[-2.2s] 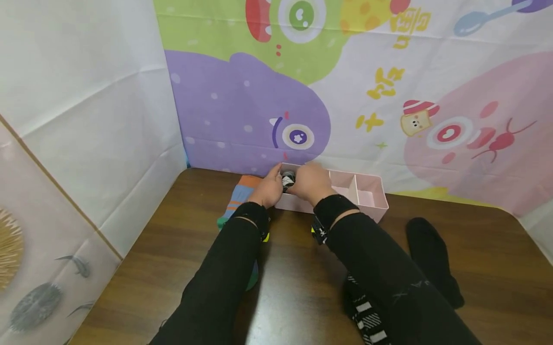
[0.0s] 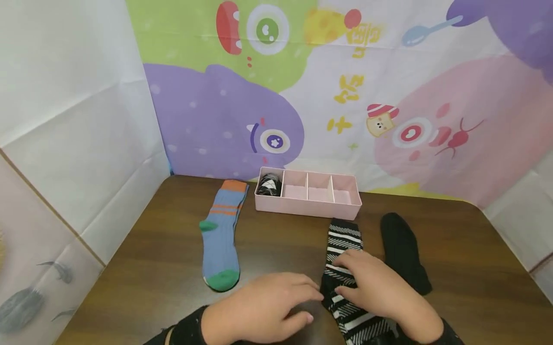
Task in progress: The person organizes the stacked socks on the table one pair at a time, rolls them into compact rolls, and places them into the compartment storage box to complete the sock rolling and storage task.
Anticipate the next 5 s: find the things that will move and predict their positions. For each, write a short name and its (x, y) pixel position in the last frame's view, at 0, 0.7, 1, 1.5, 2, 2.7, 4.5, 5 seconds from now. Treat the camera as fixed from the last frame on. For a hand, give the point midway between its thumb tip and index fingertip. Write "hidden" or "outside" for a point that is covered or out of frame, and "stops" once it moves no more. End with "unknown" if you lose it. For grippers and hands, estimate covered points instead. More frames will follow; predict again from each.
black and white striped socks: (345, 286) (346, 287) (338, 287) (323, 289) (305, 289) stops
left hand: (313, 299) (311, 327) (316, 325) (309, 338) (300, 335) (297, 337) stops
right hand: (327, 274) (338, 266) (331, 267) (319, 270) (302, 272) (310, 289) unknown

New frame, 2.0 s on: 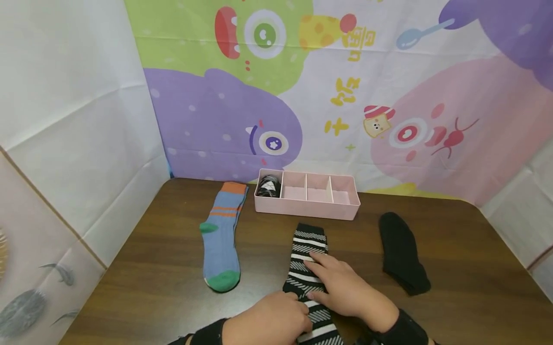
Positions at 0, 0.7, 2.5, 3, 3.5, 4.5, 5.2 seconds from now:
right hand: (302, 272) (310, 288) unknown

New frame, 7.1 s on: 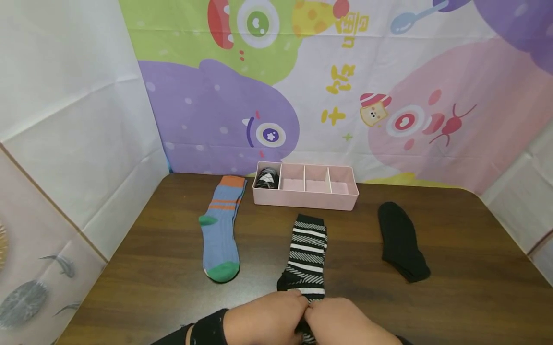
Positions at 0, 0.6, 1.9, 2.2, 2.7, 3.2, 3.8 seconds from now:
left hand: (302, 322) (298, 315) (292, 307) (293, 300) (293, 305) (292, 306) (295, 302)
right hand: (306, 326) (307, 320) (303, 301) (306, 309) (303, 310) (300, 310) (297, 299)

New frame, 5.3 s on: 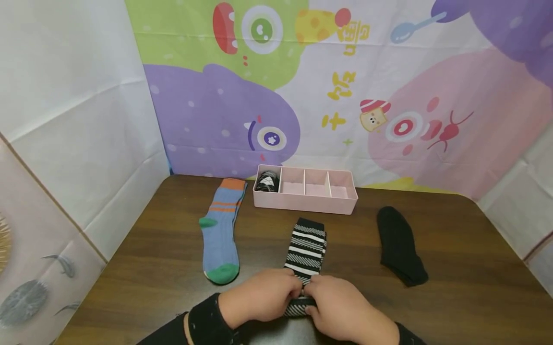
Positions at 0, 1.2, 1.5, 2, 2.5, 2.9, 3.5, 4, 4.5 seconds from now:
right hand: (302, 302) (305, 287) (302, 290) (300, 300) (297, 292) (300, 291) (302, 282) (300, 294) (300, 293)

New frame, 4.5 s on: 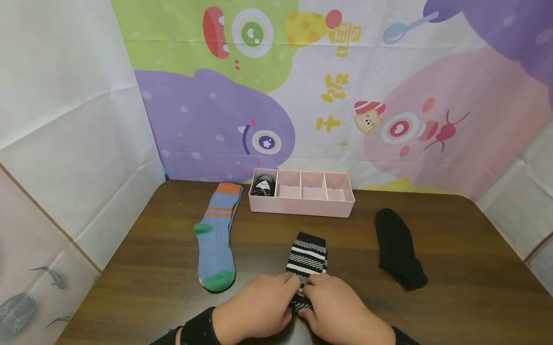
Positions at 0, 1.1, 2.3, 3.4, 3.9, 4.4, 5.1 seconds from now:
black and white striped socks: (305, 271) (293, 276) (298, 274) (298, 276) (298, 277) (295, 281) (297, 284)
left hand: (289, 294) (293, 296) (291, 282) (287, 277) (291, 289) (289, 287) (285, 288)
right hand: (297, 299) (296, 296) (299, 282) (297, 292) (296, 292) (292, 292) (293, 301)

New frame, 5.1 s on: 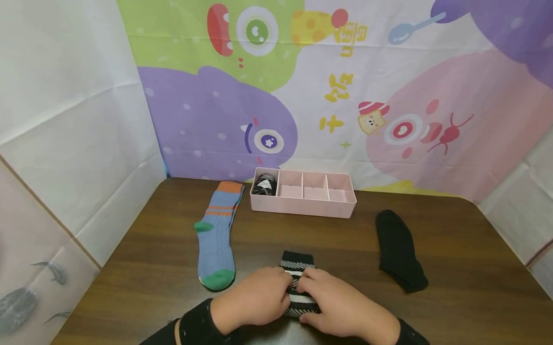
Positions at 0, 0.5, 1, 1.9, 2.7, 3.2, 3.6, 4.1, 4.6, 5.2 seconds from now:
right hand: (294, 301) (292, 294) (294, 290) (297, 292) (299, 298) (295, 290) (293, 290) (292, 281) stops

